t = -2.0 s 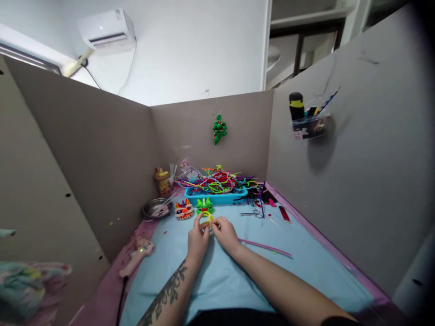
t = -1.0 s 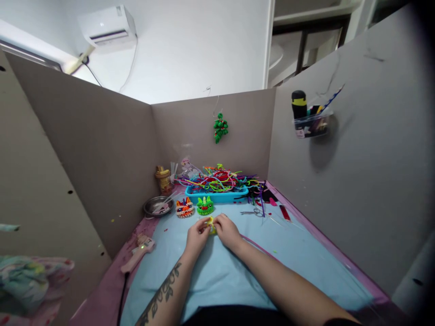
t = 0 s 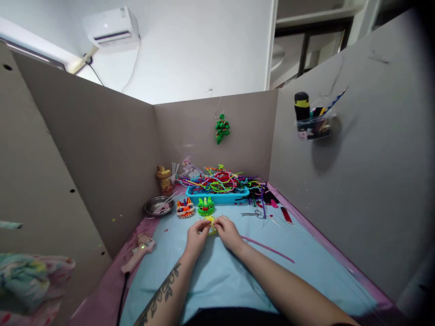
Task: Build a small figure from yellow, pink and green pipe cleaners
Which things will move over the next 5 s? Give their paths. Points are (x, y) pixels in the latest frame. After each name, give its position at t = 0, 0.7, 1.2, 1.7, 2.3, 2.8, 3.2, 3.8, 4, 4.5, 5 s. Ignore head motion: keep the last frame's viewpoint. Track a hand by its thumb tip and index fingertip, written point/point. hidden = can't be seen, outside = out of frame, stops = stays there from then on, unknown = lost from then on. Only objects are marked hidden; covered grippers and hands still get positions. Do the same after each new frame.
pink pipe cleaner: (264, 245) (262, 244) (261, 243) (260, 241) (261, 242) (261, 241) (260, 239) (259, 238) (260, 239) (258, 234) (252, 221)

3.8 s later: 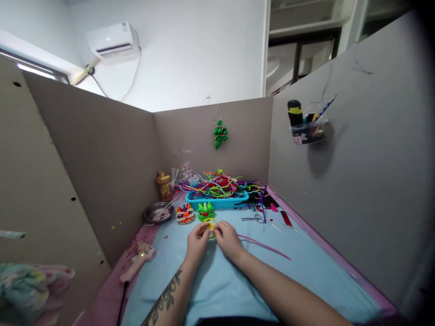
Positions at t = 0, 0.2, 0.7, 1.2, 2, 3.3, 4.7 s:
pink pipe cleaner: (260, 244) (262, 244) (259, 240) (253, 226) (246, 219) (223, 213) (211, 209)
left hand: (210, 230)/(210, 225) (211, 232)/(212, 227) (208, 229)/(209, 225) (214, 232)/(210, 228) (214, 233)/(212, 228) (210, 229)/(207, 224) (202, 224)/(198, 220)
right hand: (217, 229)/(214, 234) (218, 230)/(215, 234) (217, 229)/(215, 231) (217, 228)/(215, 229) (217, 231)/(216, 233) (229, 215)/(228, 220) (215, 236)/(209, 231)

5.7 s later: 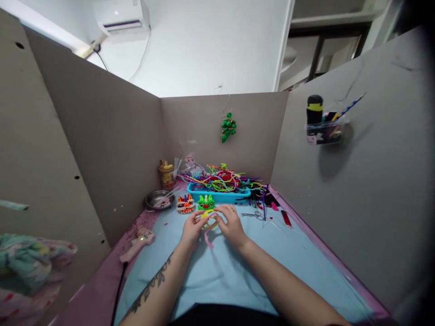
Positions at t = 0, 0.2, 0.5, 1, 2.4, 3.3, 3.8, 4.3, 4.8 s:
yellow pipe cleaner frame: (208, 217) (209, 220) (210, 221) (210, 221) (207, 220) (212, 224) (211, 223) (212, 222) (216, 226)
pink pipe cleaner: (208, 236) (213, 248) (211, 244) (215, 230) (220, 200) (210, 208) (211, 208) (210, 207) (215, 206)
left hand: (209, 218)/(205, 212) (211, 220)/(208, 214) (212, 222)/(209, 215) (212, 222)/(208, 215) (207, 217)/(204, 213) (210, 220)/(208, 212) (210, 220)/(206, 214) (210, 220)/(205, 215) (211, 223)/(211, 219)
right hand: (217, 215)/(213, 211) (214, 218)/(213, 217) (216, 216)/(216, 215) (214, 218)/(211, 219) (214, 223)/(213, 210) (214, 220)/(215, 222) stops

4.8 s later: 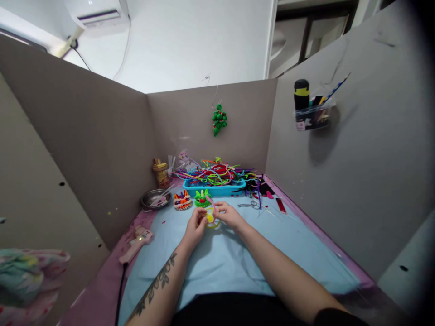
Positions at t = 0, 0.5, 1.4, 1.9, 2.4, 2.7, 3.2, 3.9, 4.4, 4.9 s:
yellow pipe cleaner frame: (212, 220) (217, 204) (213, 205) (213, 209) (213, 208) (215, 211) (214, 212) (214, 217) (214, 214) (217, 216)
pink pipe cleaner: (210, 201) (218, 190) (217, 190) (213, 191) (214, 191) (214, 191) (215, 194) (221, 202) (228, 198) (227, 197)
left hand: (207, 218)/(207, 213) (210, 212)/(209, 205) (214, 207)/(209, 199) (211, 207)/(206, 199) (214, 209)/(209, 200) (214, 209)/(213, 203) (217, 212)/(214, 205) (209, 214)/(209, 207) (214, 212)/(212, 205) (216, 215)/(215, 207)
right hand: (212, 213)/(213, 217) (223, 200)/(220, 205) (216, 205)/(216, 208) (216, 209)/(217, 212) (216, 208)/(218, 212) (217, 206)/(218, 208) (219, 204)/(219, 208) (220, 207)/(219, 206) (235, 194)/(233, 196) (228, 198)/(227, 202)

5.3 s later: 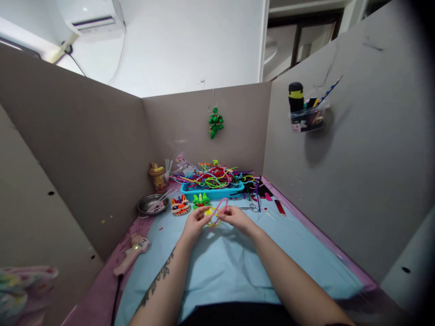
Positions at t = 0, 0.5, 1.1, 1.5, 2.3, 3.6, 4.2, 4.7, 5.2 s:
pink pipe cleaner: (222, 205) (215, 194) (212, 198) (211, 198) (213, 225) (226, 237) (225, 211) (216, 199) (215, 203)
right hand: (218, 218)/(219, 218) (211, 228)/(213, 203) (214, 213)/(215, 201) (214, 221)/(210, 217) (217, 210)/(216, 206) (217, 213)/(216, 218) (211, 229)/(208, 231) (217, 212)/(216, 205) (216, 214)/(218, 216)

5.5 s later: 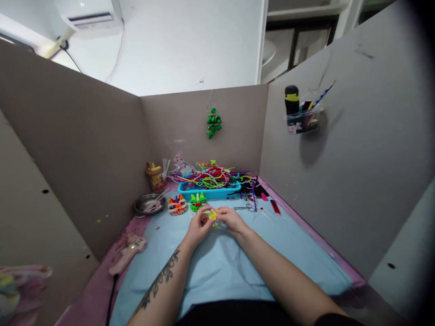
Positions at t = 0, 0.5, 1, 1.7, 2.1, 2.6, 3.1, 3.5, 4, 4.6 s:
yellow pipe cleaner frame: (213, 218) (212, 209) (208, 211) (212, 212) (209, 214) (213, 215) (211, 215) (213, 217) (207, 213) (205, 210)
pink pipe cleaner: (210, 208) (214, 199) (215, 201) (214, 201) (213, 202) (222, 202) (223, 196) (219, 202) (215, 198) (211, 198)
left hand: (215, 219)/(212, 209) (210, 215)/(206, 208) (209, 213)/(204, 208) (212, 215)/(207, 206) (212, 215)/(205, 207) (212, 216)/(205, 206) (211, 215)/(203, 208) (213, 217)/(207, 210) (208, 212)/(202, 208) (206, 211)/(200, 208)
right hand: (213, 214)/(217, 219) (215, 207)/(215, 212) (215, 209)/(215, 207) (215, 207)/(214, 212) (212, 210)/(212, 214) (224, 205)/(222, 202) (229, 197)/(227, 200) (219, 206)/(221, 210) (214, 212)/(212, 212) (210, 224)/(205, 224)

